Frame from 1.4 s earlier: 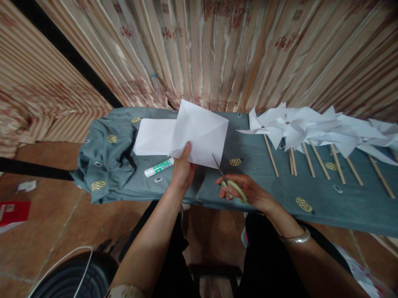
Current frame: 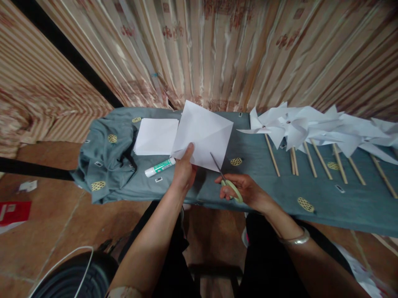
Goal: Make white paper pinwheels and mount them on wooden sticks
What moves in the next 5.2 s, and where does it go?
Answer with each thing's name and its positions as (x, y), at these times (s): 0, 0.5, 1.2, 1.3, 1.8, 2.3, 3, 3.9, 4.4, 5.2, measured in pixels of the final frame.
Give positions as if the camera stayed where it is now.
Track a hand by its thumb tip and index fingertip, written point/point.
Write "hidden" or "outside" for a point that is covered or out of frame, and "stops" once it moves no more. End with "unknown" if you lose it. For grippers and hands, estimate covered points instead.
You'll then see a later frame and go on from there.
creased white paper square: (203, 137) (202, 137) (205, 138) (204, 139) (206, 140) (206, 140) (204, 140) (203, 140) (183, 132) (221, 148)
scissors with pale green handles: (223, 178) (223, 178) (224, 177) (224, 177) (224, 178) (224, 177) (222, 175) (220, 174) (215, 178) (256, 147)
left hand: (193, 143)/(191, 138) (192, 143)/(191, 138) (196, 144)/(192, 137) (196, 144)/(192, 138) (196, 146)/(195, 139) (198, 146)/(196, 140) (195, 146)/(193, 139) (194, 146)/(193, 141) (176, 142)/(176, 136) (195, 143)/(208, 146)
right hand: (219, 191)/(215, 186) (218, 192)/(216, 187) (218, 190)/(215, 184) (217, 190)/(215, 184) (216, 189)/(215, 184) (216, 190)/(215, 184) (213, 187)/(215, 183) (210, 186)/(215, 184) (212, 194)/(210, 185) (239, 152)/(243, 149)

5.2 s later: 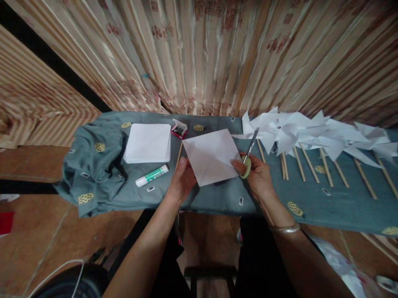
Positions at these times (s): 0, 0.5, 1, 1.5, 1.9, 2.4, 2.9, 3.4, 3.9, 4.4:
creased white paper square: (213, 156) (194, 152) (178, 145) (188, 148) stops
scissors with pale green handles: (248, 155) (229, 164) (219, 184) (219, 184) (219, 185) (218, 185) (219, 185) (218, 184) stops
left hand: (186, 155)/(200, 155) (195, 161)/(187, 152) (181, 156)/(170, 145) (188, 159)/(180, 147) (189, 161)/(180, 147) (189, 160)/(181, 149) (189, 160)/(181, 148) (188, 159)/(180, 151) (187, 159)/(180, 153) (189, 161)/(182, 152)
right hand: (231, 161)/(236, 156) (220, 169)/(219, 166) (220, 193)/(212, 190) (217, 196)/(213, 194) (217, 197)/(213, 194) (216, 198)/(212, 194) (217, 197)/(212, 193) (215, 199)/(211, 193) stops

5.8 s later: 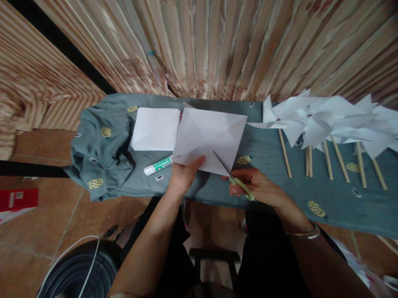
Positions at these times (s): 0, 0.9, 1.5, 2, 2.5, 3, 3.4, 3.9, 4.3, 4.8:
creased white paper square: (208, 141) (209, 144) (210, 146) (209, 146) (200, 142) (227, 168) (225, 147) (208, 143) (199, 129) (213, 135)
scissors with pale green handles: (231, 175) (231, 175) (231, 175) (231, 175) (238, 177) (275, 148) (276, 145) (252, 155) (251, 178) (253, 182)
left hand: (206, 156)/(197, 147) (208, 158)/(199, 149) (210, 159)/(201, 152) (209, 159)/(200, 154) (202, 154)/(192, 143) (222, 179)/(214, 164) (213, 162)/(217, 152) (216, 154)/(214, 147) (201, 146)/(197, 137) (211, 151)/(209, 141)
right hand: (228, 195)/(224, 186) (227, 193)/(223, 186) (225, 192)/(230, 189) (223, 192)/(225, 186) (237, 195)/(230, 186) (267, 156)/(258, 155) (257, 152)/(260, 147) (233, 162)/(238, 156) (257, 187)/(238, 185) (253, 197)/(244, 192)

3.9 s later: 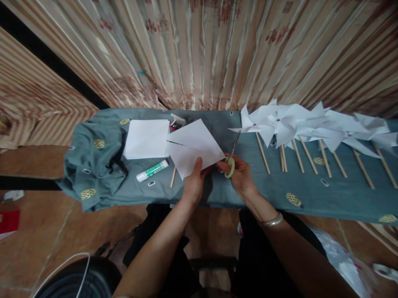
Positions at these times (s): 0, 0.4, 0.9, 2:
creased white paper square: (194, 148) (185, 136) (198, 141) (200, 142)
scissors with pale green handles: (231, 156) (230, 175) (233, 179) (233, 180)
left hand: (201, 157)/(200, 152) (187, 150)/(184, 143) (197, 155)/(195, 146) (198, 156)/(197, 147)
right hand: (216, 163)/(221, 158) (233, 181)/(222, 183) (232, 190)/(227, 189) (232, 193)/(225, 187)

